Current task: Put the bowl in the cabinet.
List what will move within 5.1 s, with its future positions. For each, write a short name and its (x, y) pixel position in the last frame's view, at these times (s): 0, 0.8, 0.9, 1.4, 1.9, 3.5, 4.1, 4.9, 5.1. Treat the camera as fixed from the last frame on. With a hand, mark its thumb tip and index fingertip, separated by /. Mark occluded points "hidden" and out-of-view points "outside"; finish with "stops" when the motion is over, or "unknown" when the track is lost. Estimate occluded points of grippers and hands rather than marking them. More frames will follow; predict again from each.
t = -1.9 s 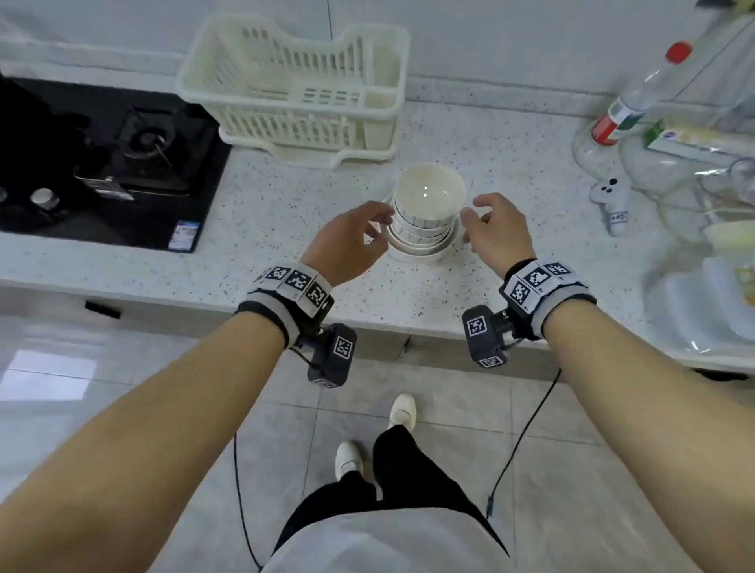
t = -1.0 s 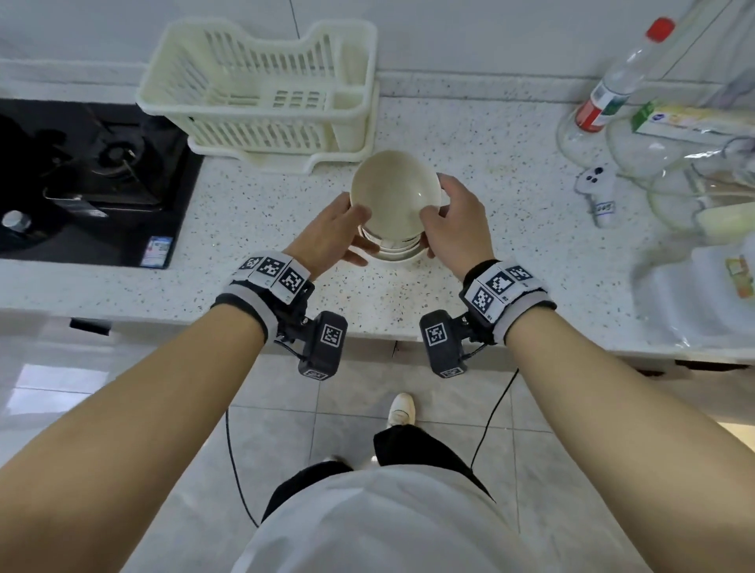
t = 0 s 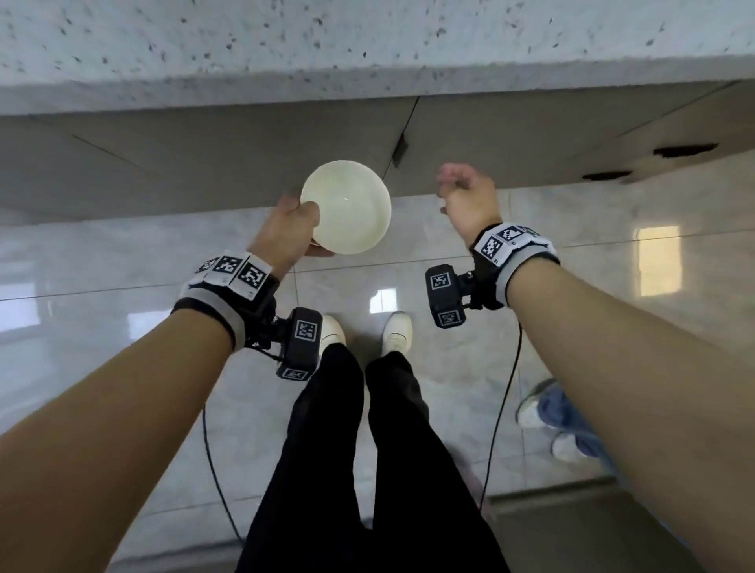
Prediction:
cream bowl with striped sides: (346, 207) (392, 235) (419, 252) (453, 286) (478, 318) (555, 131) (546, 99) (554, 97) (554, 97)
gray cabinet door: (519, 136) (549, 154) (558, 170) (553, 193) (617, 228) (666, 202) stops
left hand: (313, 215)/(317, 197) (360, 230)/(390, 189) (390, 242)/(431, 196) (426, 270)/(469, 241) (453, 304)/(477, 274) (529, 135)/(522, 118) (520, 102)/(526, 111) (560, 180)/(574, 154) (582, 124)/(615, 93)
right hand: (445, 191)/(437, 173) (435, 239)/(418, 227) (443, 258)/(431, 252) (540, 196)/(572, 191) (597, 289)/(609, 265) (565, 147)/(564, 130) (563, 103)/(555, 103) (627, 164)/(606, 153) (693, 98)/(671, 76)

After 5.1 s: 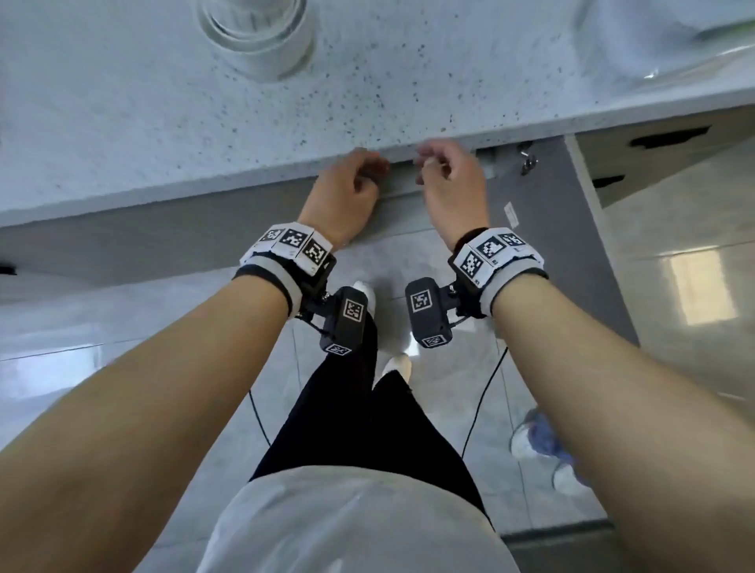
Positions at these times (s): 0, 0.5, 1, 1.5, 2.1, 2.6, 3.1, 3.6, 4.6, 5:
small white bowl: hidden outside outside outside (400, 6) (452, 226) (402, 192) (389, 163) stops
left hand: (366, 187)/(387, 167) (158, 11)/outside outside outside (352, 17)/(371, 20) (418, 241)/(426, 229) (386, 204)/(383, 197) (382, 194)/(377, 172) (355, 190)/(373, 168) (215, 44)/(230, 31)
right hand: (429, 165)/(412, 154) outside outside outside outside/(429, 14) (476, 231)/(481, 217) (419, 200)/(426, 189) (402, 168)/(401, 158) (403, 162)/(388, 162) (311, 21)/(301, 25)

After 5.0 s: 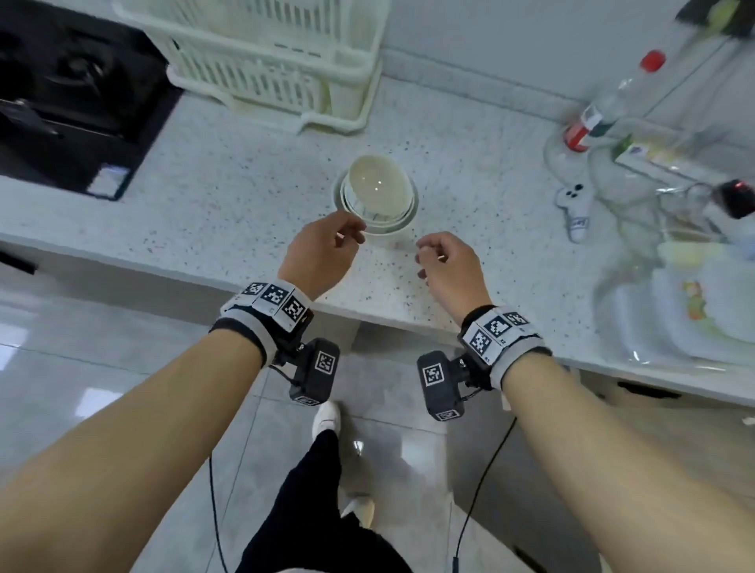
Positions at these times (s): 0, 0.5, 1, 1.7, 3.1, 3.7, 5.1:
cream bowl with striped sides: (379, 188) (377, 182) (403, 184) (494, 425) (474, 318) stops
left hand: (350, 237)/(363, 230) (356, 186)/(348, 175) (369, 188)/(374, 167) (458, 419)/(462, 400) (451, 326)/(457, 308) (443, 356)/(452, 346) (339, 181)/(339, 173)
right hand: (423, 249)/(414, 245) (402, 202)/(401, 195) (433, 189)/(426, 189) (516, 439)/(510, 449) (483, 332)/(480, 329) (482, 352)/(481, 348) (419, 216)/(416, 211)

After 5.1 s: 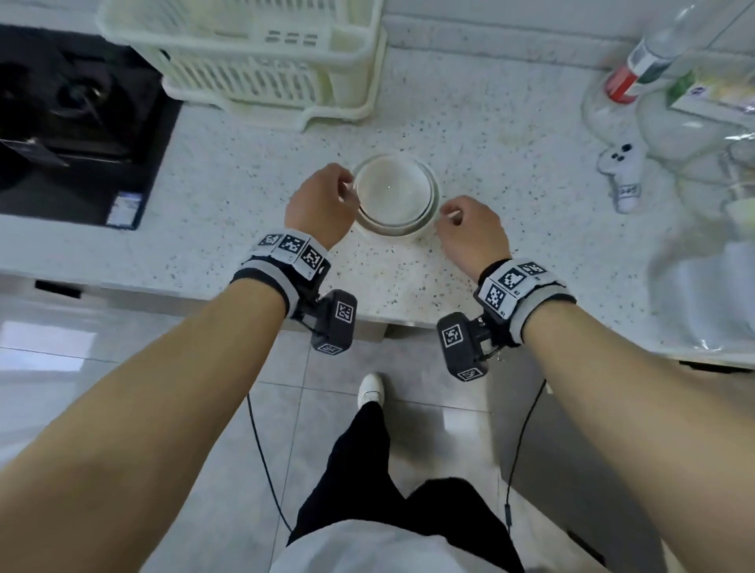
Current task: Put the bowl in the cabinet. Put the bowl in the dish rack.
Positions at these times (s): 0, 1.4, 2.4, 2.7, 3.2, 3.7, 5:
small white bowl: (393, 189) (412, 169) (471, 416) (456, 363) (453, 295) (452, 292) hidden
left hand: (351, 188)/(351, 178) (376, 147)/(381, 162) (447, 409)/(450, 407) (435, 364)/(431, 362) (439, 310)/(431, 289) (432, 315)/(435, 294) (440, 379)/(459, 352)
right hand: (442, 217)/(439, 210) (445, 165)/(447, 151) (502, 429)/(497, 408) (477, 373)/(472, 355) (473, 302)/(475, 283) (463, 301)/(462, 299) (510, 352)/(494, 343)

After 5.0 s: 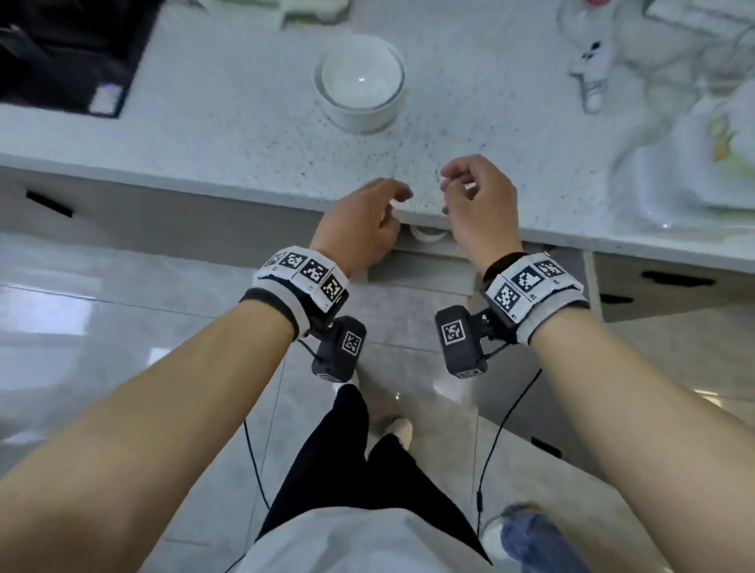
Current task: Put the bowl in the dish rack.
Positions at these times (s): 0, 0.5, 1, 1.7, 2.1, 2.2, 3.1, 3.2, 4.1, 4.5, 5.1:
small white bowl: (360, 73) (360, 73) (360, 73) (350, 55) outside outside outside stops
large white bowl: (360, 115) (360, 115) (360, 115) (360, 115) (364, 110) (366, 116) (351, 108) (350, 106) outside outside outside
left hand: (390, 215)/(410, 193) (300, 90)/(318, 72) (301, 43)/(303, 45) (322, 39)/(311, 51) outside outside outside outside outside outside outside
right hand: (455, 183)/(440, 174) (399, 88)/(390, 84) (392, 50)/(402, 48) outside/(387, 7) (356, 16)/(364, 38) (362, 36)/(365, 41) (364, 32)/(354, 43) (366, 36)/(360, 51) outside outside outside

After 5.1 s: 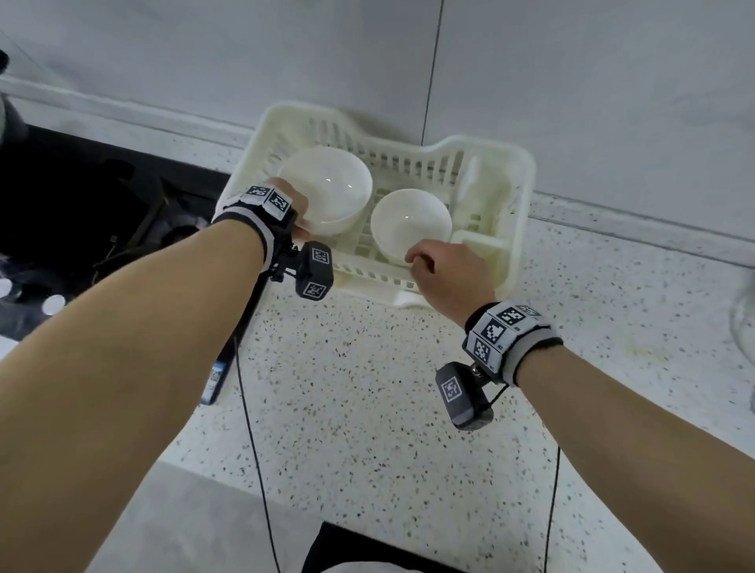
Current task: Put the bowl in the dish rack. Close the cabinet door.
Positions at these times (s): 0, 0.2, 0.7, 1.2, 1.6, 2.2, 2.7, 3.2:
left hand: (309, 216)/(294, 218) (295, 213)/(281, 209) (397, 314)/(413, 295) (482, 549)/(500, 529) outside outside/(498, 571) outside/(495, 572) outside/(494, 568)
right hand: (420, 257)/(405, 261) (420, 256)/(404, 261) (465, 286)/(450, 262) (595, 563)/(581, 527) outside outside outside outside

